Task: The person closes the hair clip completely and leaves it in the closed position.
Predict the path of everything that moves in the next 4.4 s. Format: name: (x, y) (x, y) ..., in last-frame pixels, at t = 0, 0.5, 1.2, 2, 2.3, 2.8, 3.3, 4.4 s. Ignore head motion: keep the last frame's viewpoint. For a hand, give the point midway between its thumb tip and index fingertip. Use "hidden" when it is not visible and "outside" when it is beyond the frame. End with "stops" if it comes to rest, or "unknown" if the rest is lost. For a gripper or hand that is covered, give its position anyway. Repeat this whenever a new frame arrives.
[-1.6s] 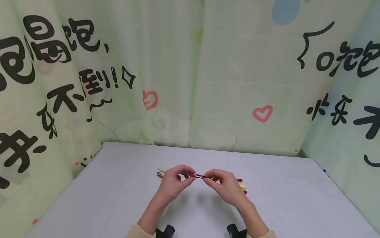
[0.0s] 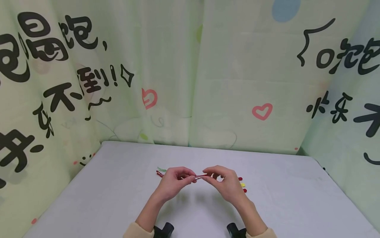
red snap hair clip: (201, 176) (200, 177) (199, 178) (200, 178) (201, 177) (202, 177) (205, 175) (235, 185)
left hand: (201, 176) (201, 176) (200, 178) (200, 179) (200, 178) (201, 179) (187, 171) (163, 169)
right hand: (208, 174) (208, 176) (208, 178) (207, 177) (207, 178) (207, 176) (213, 176) (241, 185)

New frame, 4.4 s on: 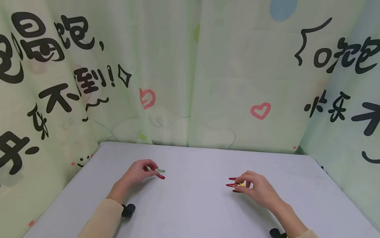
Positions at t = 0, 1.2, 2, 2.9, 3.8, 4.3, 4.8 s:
red snap hair clip: (233, 185) (241, 195) stops
red snap hair clip: (160, 176) (160, 175) (165, 170) (185, 171) (196, 174) stops
left hand: (162, 169) (162, 173) (167, 169) (185, 169) (195, 172) (199, 173) (199, 173)
right hand: (239, 185) (247, 194) (242, 188) (214, 176) (204, 175) stops

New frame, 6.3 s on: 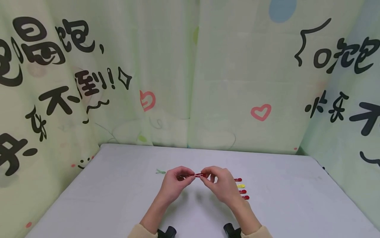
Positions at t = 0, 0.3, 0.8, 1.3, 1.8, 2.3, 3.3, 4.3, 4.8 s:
red snap hair clip: (200, 175) (198, 176) (199, 170) (214, 172) (228, 180) (238, 192) (242, 205) (245, 205) (245, 205)
green snap hair clip: (160, 172) (160, 172) (160, 172) (160, 172) (160, 172) (160, 172) (160, 169) (170, 162) (177, 167)
left hand: (200, 174) (199, 174) (189, 168) (166, 162) (162, 163) (162, 167) (162, 168) (173, 162) (180, 167)
right hand: (206, 175) (204, 175) (210, 173) (223, 175) (236, 182) (246, 190) (250, 203) (243, 188) (227, 179)

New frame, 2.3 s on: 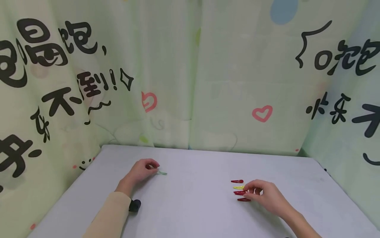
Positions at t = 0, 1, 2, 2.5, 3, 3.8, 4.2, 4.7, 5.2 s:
red snap hair clip: (240, 193) (244, 206) stops
green snap hair clip: (161, 173) (162, 170) (172, 164) (179, 168) (190, 174) (197, 178) (199, 177) stops
left hand: (164, 168) (164, 169) (175, 163) (182, 168) (190, 172) (200, 177) stops
right hand: (247, 191) (252, 205) (245, 190) (229, 180) (214, 177) (207, 178) (209, 177) stops

